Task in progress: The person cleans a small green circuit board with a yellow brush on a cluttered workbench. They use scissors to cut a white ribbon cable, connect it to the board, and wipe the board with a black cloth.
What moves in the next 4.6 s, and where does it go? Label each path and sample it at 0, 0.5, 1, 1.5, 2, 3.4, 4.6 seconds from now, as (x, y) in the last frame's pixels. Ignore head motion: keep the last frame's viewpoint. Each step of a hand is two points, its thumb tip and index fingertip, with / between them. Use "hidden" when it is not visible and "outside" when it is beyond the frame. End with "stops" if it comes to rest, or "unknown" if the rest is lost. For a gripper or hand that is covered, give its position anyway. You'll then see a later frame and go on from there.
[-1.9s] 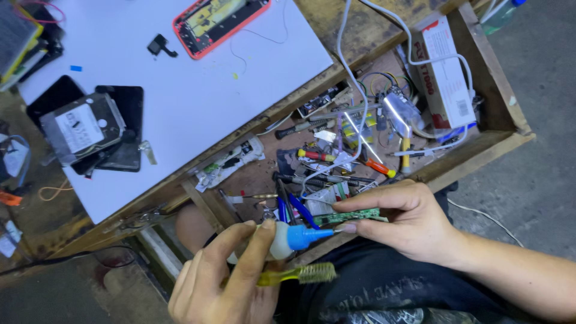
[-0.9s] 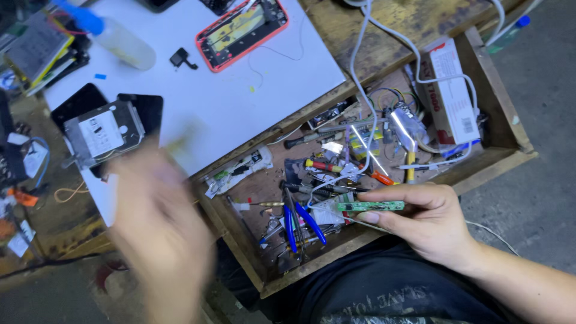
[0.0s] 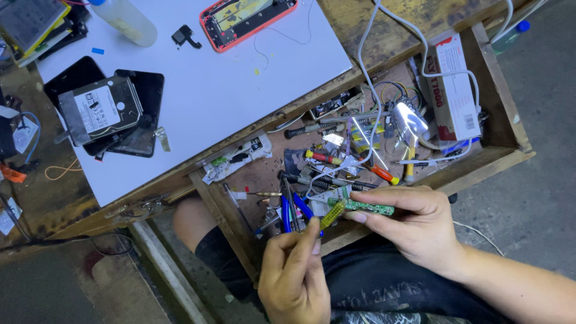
yellow toothbrush: (322, 222) (345, 226) (338, 239) (331, 240) (316, 241) (304, 244) (311, 248)
small green circuit board: (362, 207) (361, 210) (361, 227) (349, 230) (346, 229) (351, 226) (346, 231)
left hand: (317, 247)/(317, 222) (326, 246)/(324, 222) (321, 257)/(330, 233) (317, 258)/(321, 238) (301, 262)/(304, 244) (287, 261)/(284, 251) (299, 260)/(293, 254)
right hand: (364, 217)/(358, 195) (369, 219)/(361, 197) (363, 237)/(347, 219) (351, 242)/(335, 224) (353, 240)/(337, 222) (351, 236)/(339, 220) (353, 241)/(338, 227)

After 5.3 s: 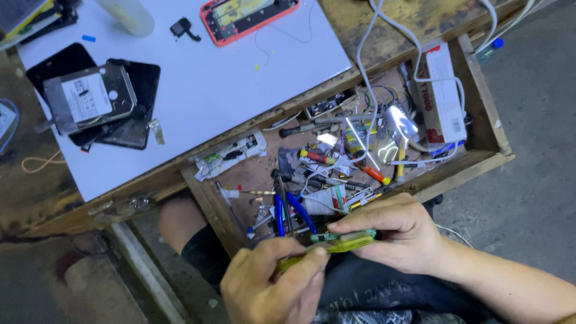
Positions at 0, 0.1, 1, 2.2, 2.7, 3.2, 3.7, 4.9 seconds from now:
yellow toothbrush: (326, 250) (334, 243) (268, 182) stops
small green circuit board: (344, 236) (346, 232) (386, 179) (356, 194) (359, 185) (362, 186) (347, 208) (335, 211)
right hand: (355, 245)/(342, 227) (357, 242)/(344, 224) (389, 185)/(381, 171) (357, 201)/(349, 187) (359, 193)/(351, 179) (364, 196)/(355, 180) (350, 220)/(339, 206) (362, 215)/(350, 198)

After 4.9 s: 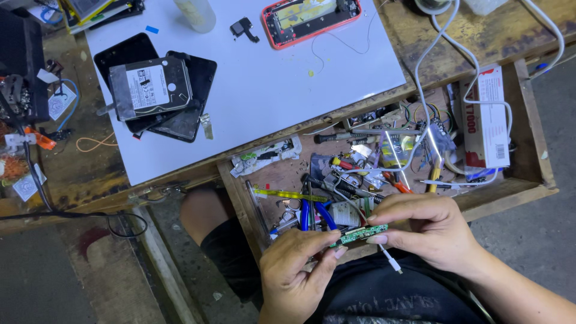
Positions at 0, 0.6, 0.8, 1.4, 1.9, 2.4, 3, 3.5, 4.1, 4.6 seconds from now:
small green circuit board: (360, 234) (359, 237) (358, 238) (309, 214) (312, 207) (359, 220) (379, 219) (380, 217) (381, 214) (380, 221)
small silvery ribbon cable: (206, 126) (206, 126) (206, 126) (206, 126) (206, 126) (206, 126) (197, 129) (217, 160) (257, 189) (267, 196)
left hand: (340, 249)/(334, 233) (339, 250)/(333, 237) (338, 251)/(331, 234) (291, 228)/(287, 220) (291, 220)/(288, 217) (336, 234)/(331, 227) (225, 158)/(198, 138) (210, 168)/(211, 163) (263, 191)/(255, 175) (271, 207)/(273, 199)
right hand: (385, 239)/(374, 221) (386, 241)/(375, 224) (383, 242)/(372, 224) (416, 200)/(409, 191) (397, 225)/(393, 223) (388, 236)/(382, 206) (381, 224)/(376, 212) (376, 222)/(374, 210) (375, 220)/(372, 209) (375, 226)/(372, 216)

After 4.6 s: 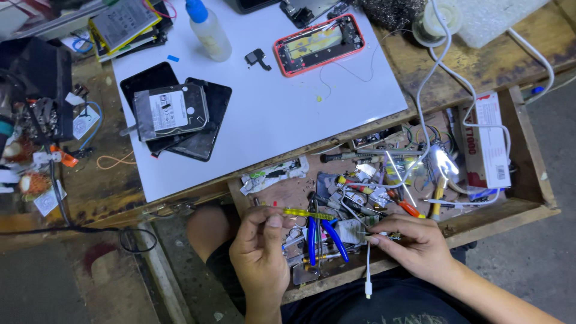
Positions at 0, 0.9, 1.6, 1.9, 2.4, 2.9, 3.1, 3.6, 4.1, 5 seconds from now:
small green circuit board: (383, 233) (383, 229) (373, 230) (375, 227) (374, 227) (372, 229) (373, 230) (366, 233) (361, 234) (354, 230)
small silvery ribbon cable: (276, 205) (291, 217) (306, 225) (311, 228) (320, 229) (324, 224) (326, 223) (331, 218) (347, 237) hidden
left hand: (278, 216)/(280, 209) (295, 221)/(287, 215) (304, 229)/(301, 220) (307, 230)/(303, 226) (318, 231)/(318, 222) (361, 231)/(359, 218) (361, 229)/(359, 216) (339, 222)/(335, 209) (350, 239)/(343, 226) (351, 251)/(343, 252)
right hand: (378, 238)/(375, 228) (375, 232)/(373, 220) (371, 239)/(371, 223) (369, 235)/(371, 214) (367, 236)/(368, 214) (365, 241)/(363, 204) (364, 243)/(361, 204) (364, 243)/(360, 206) (366, 242)/(365, 205) (381, 216)/(374, 206)

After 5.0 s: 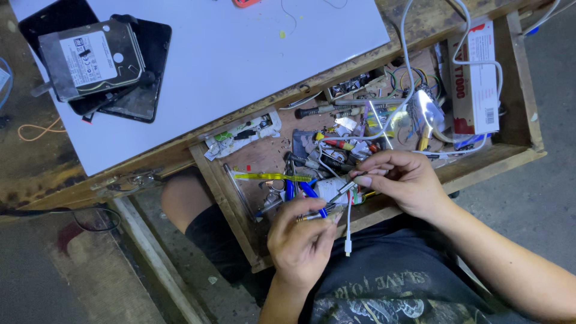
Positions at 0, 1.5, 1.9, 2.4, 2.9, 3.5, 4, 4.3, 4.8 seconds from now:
small green circuit board: (338, 195) (344, 196) (350, 193) (349, 195) (348, 195) (343, 208) (344, 226) stops
small silvery ribbon cable: hidden (332, 204) (341, 196) (340, 194) (339, 191) hidden hidden hidden hidden
left hand: (335, 219)/(325, 221) (324, 206)/(317, 200) (341, 199)/(338, 195) (338, 196)/(329, 193) (338, 197)/(331, 191) (336, 215)/(327, 208) (342, 231)/(331, 227) (345, 235)/(332, 232) (336, 232)/(328, 225)
right hand: (367, 179)/(360, 169) (360, 185)/(353, 177) (357, 187)/(351, 181) (355, 189)/(350, 182) (355, 188)/(350, 182) (361, 220)/(353, 193) (359, 236)/(351, 212) (359, 239)/(352, 217) (358, 242)/(344, 210)

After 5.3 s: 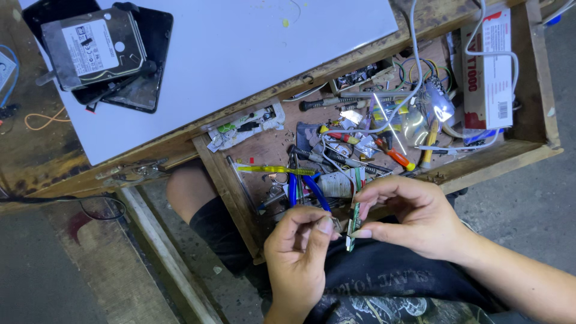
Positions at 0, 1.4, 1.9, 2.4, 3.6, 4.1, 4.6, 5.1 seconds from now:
small green circuit board: (354, 225) (350, 195) (227, 81) (229, 75) stops
wooden drawer full of tools: (376, 135) (376, 135) (376, 135) (380, 139) (360, 92) (352, 80) (357, 68) (367, 74)
left hand: (327, 223)/(325, 216) (326, 208)/(319, 194) (219, 99)/(212, 82) (209, 200)/(199, 191) (198, 143)/(193, 144) (215, 143)/(197, 148) (280, 157)/(267, 152) (289, 144)/(274, 128)
right hand: (368, 234)/(359, 199) (370, 218)/(375, 183) (362, 227)/(359, 205) (381, 211)/(384, 193) (383, 81)/(389, 78) (376, 96)/(396, 76) (372, 67)/(400, 65) (388, 129)/(404, 120)

